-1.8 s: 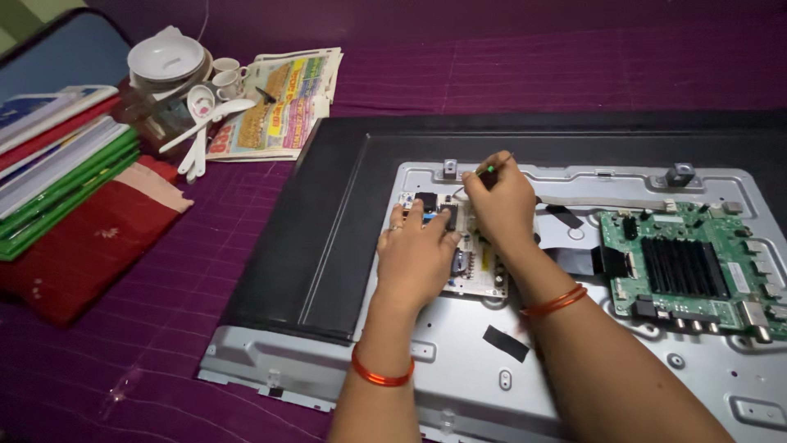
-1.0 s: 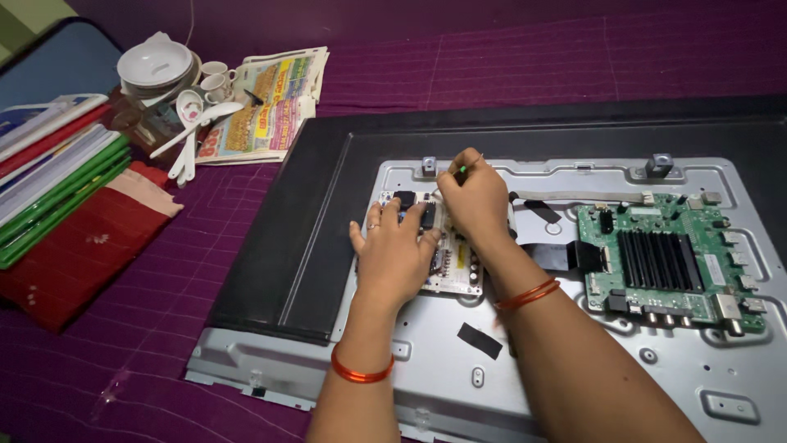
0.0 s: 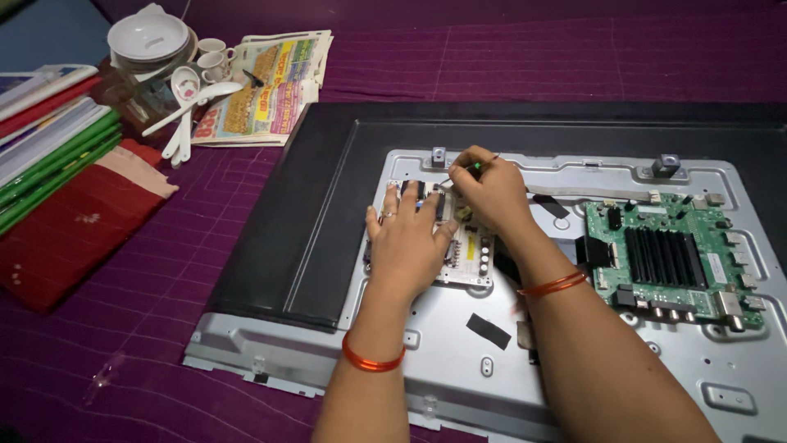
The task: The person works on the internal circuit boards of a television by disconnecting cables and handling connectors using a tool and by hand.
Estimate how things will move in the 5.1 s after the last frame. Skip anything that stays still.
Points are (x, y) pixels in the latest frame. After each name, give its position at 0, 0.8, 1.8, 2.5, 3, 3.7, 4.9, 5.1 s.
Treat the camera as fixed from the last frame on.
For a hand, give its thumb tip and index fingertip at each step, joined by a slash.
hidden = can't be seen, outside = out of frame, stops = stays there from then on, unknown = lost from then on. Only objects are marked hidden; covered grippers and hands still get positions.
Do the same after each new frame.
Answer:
left hand: (453, 225)/(434, 195) (450, 233)/(438, 201) (452, 231)/(438, 198) (452, 233)/(437, 200) (451, 233)/(438, 200) (453, 236)/(438, 201) (443, 223)/(433, 207) (416, 205)/(418, 190)

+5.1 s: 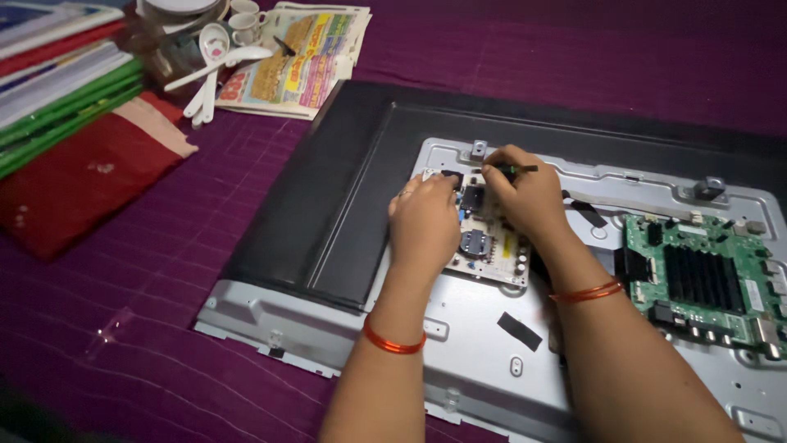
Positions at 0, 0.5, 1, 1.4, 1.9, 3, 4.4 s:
left hand: (452, 193)/(454, 178) (456, 203)/(454, 184) (467, 214)/(463, 197) (469, 215)/(464, 197) (470, 215)/(465, 196) (473, 216)/(464, 196) (478, 206)/(475, 185)

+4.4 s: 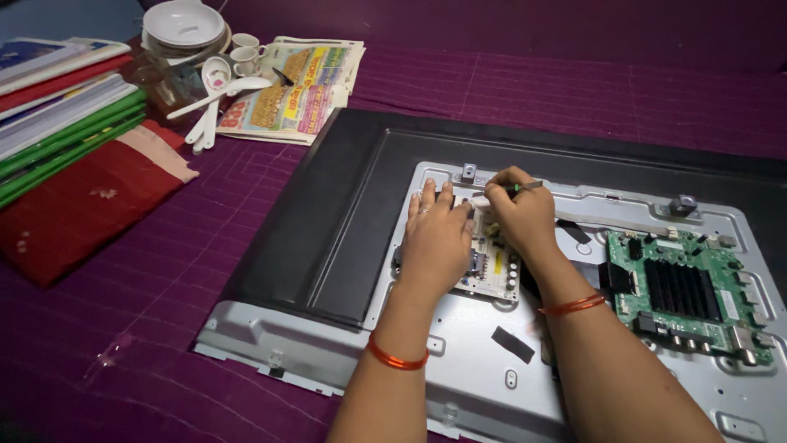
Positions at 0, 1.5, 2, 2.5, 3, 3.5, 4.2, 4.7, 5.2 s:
left hand: (472, 223)/(469, 205) (480, 237)/(461, 202) (480, 239)/(463, 197) (480, 238)/(466, 205) (483, 233)/(475, 215) (487, 231)/(484, 217) (469, 228)/(467, 211) (484, 235)/(480, 231) (489, 232)/(485, 228)

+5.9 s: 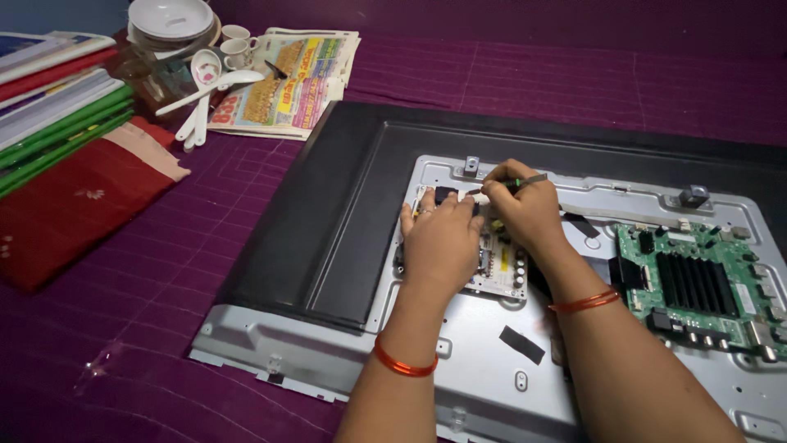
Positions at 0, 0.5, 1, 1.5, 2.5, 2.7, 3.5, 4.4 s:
left hand: (478, 218)/(469, 197) (475, 227)/(469, 212) (476, 226)/(471, 212) (469, 223)/(463, 193) stops

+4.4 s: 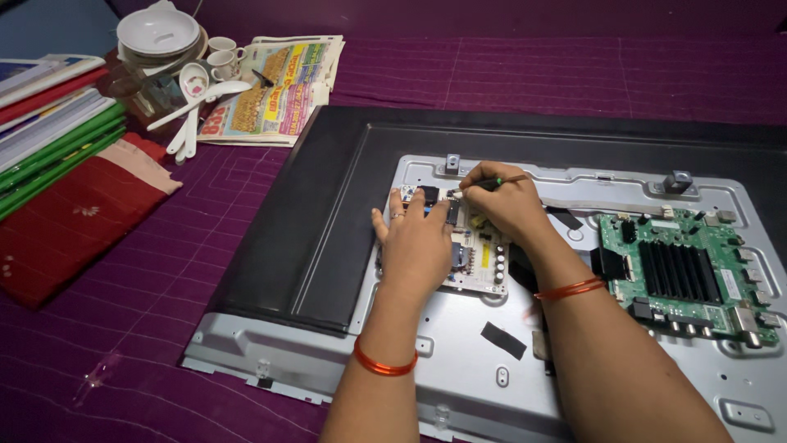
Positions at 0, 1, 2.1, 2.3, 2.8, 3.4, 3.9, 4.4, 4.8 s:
small green-handled screwdriver: (496, 182) (494, 181) (496, 182) (501, 177) (494, 183) (496, 182) (497, 184) (510, 176) (511, 181)
left hand: (448, 228)/(446, 203) (448, 226)/(445, 202) (450, 226)/(447, 201) (450, 227)/(447, 202) (450, 227)/(447, 202) (449, 226)/(447, 204) (450, 229)/(446, 204) (443, 233)/(443, 211) (444, 238)/(447, 221)
right hand: (470, 193)/(464, 189) (471, 193)/(463, 188) (471, 193)/(466, 188) (475, 189)/(469, 186) (468, 193)/(463, 187) (468, 192)/(464, 187) (469, 193)/(465, 189) (476, 172)/(472, 173) (476, 179)/(477, 178)

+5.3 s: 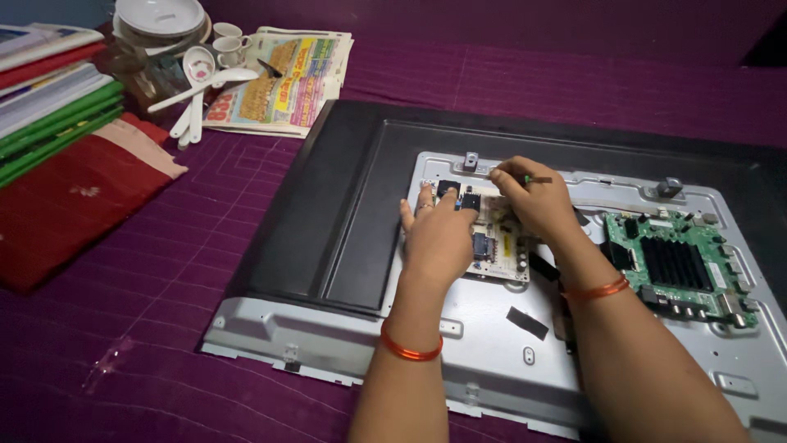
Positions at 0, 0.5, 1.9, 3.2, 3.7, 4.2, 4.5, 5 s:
small green-handled screwdriver: (528, 180) (596, 213) (564, 203) (542, 204) stops
left hand: (463, 232)/(476, 220) (483, 232)/(486, 224) (501, 231)/(504, 213) stops
right hand: (494, 174)/(495, 173) (562, 204)/(552, 196) (544, 204)/(554, 194) (543, 209)/(543, 199) (546, 208)/(546, 199) (541, 212)/(538, 199) stops

